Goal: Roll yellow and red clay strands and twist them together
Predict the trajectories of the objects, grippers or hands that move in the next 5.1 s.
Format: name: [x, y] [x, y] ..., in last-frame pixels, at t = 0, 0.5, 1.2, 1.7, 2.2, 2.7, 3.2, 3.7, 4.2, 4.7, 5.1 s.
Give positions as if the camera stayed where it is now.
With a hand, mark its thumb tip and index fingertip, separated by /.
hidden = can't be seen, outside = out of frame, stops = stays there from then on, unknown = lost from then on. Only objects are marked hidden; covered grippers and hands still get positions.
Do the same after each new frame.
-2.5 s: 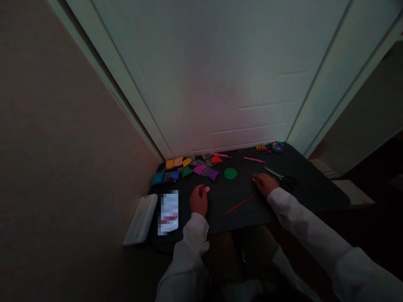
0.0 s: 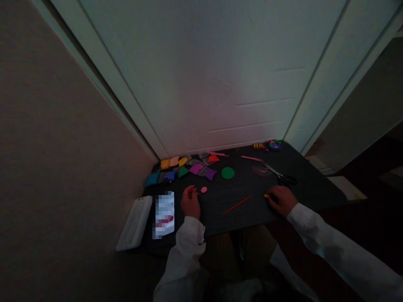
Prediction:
left hand: [194, 191]/[194, 187] [195, 191]/[194, 187] [196, 191]/[195, 186] [196, 191]/[195, 186] [195, 191]/[195, 187] [196, 190]/[195, 186] [196, 191]/[195, 186] [197, 190]/[196, 186] [212, 201]/[211, 197] [225, 213]/[226, 210] [225, 210]/[225, 209]
right hand: [270, 199]/[267, 195] [259, 180]/[258, 174] [251, 189]/[253, 174] [251, 189]/[253, 174] [250, 195]/[251, 178] [250, 213]/[249, 191] [252, 200]/[251, 181] [273, 208]/[269, 199] [273, 194]/[271, 189] [244, 205]/[240, 200] [242, 202]/[240, 201]

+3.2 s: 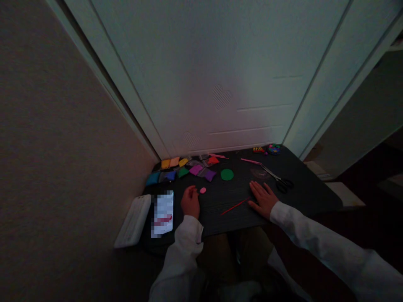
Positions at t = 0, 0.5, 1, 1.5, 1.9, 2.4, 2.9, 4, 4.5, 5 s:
red clay strand: [235, 206] [235, 206] [235, 206] [230, 208] [230, 206] [224, 208] [227, 207] [228, 208] [230, 207] [233, 205]
yellow clay piece: hidden [264, 204] [264, 195] stops
left hand: [195, 191]/[195, 187] [196, 191]/[196, 187] [211, 202]/[210, 197] [223, 214]/[224, 211] [223, 211]/[224, 210] [213, 214]/[214, 207] [227, 220]/[219, 208] [232, 222]/[226, 208] [233, 221]/[229, 206] [237, 220]/[230, 206]
right hand: [250, 202]/[250, 183] [270, 211]/[267, 202] [270, 197]/[269, 192] [242, 207]/[238, 202] [240, 203]/[238, 203] [237, 210]/[234, 205] [246, 204]/[243, 199] unknown

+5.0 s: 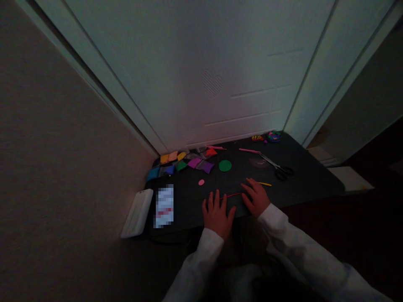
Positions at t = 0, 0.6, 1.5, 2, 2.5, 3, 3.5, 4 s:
left hand: [233, 210]/[227, 196] [234, 211]/[227, 196] [238, 211]/[230, 196] [238, 212]/[231, 197] [239, 211]/[232, 196] [241, 210]/[233, 195] stops
right hand: [244, 195]/[242, 185] [253, 190]/[246, 185] stops

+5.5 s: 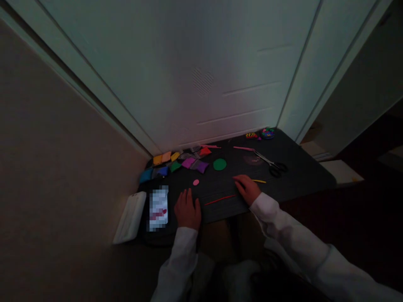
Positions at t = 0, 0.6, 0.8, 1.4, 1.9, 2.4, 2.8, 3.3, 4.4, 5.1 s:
left hand: [198, 200]/[191, 189] [191, 198]/[190, 190] stops
right hand: [237, 183]/[232, 179] [205, 188]/[209, 187] [196, 186]/[201, 185] [195, 187]/[201, 185] [196, 186]/[201, 184] [195, 189]/[201, 187] [196, 189]/[201, 187] [196, 190]/[201, 188] [196, 182]/[203, 181] [207, 184]/[213, 183]

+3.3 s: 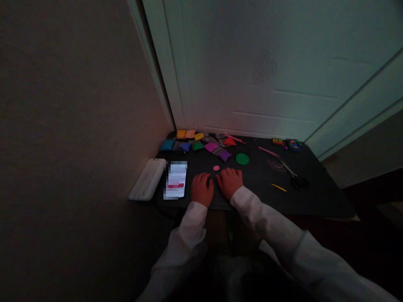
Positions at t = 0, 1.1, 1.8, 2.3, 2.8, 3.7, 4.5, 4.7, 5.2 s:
right hand: [218, 174]/[222, 174] [223, 167]/[227, 168] [230, 172]/[234, 173] [230, 173]/[234, 175] [227, 171]/[231, 172] [219, 176]/[224, 176] [241, 167]/[244, 167] [275, 184]/[278, 179] [281, 191]/[278, 186]

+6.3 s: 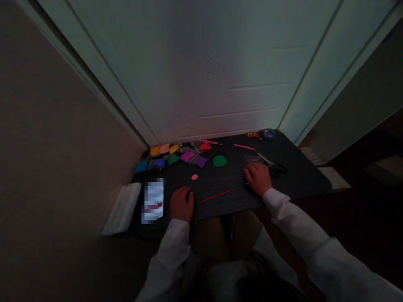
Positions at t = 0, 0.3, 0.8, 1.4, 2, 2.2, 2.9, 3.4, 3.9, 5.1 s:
black-handled scissors: [269, 164] [269, 164] [269, 164] [269, 164] [269, 164] [269, 164] [269, 164] [269, 164] [269, 162] [286, 157]
right hand: [247, 171]/[246, 169] [238, 168]/[239, 164] [237, 170]/[240, 163] [245, 164]/[245, 163] [238, 180]/[239, 167] [235, 174]/[237, 162] [232, 166]/[235, 154] [233, 168]/[236, 157] [269, 163]/[267, 157] [278, 166]/[278, 159]

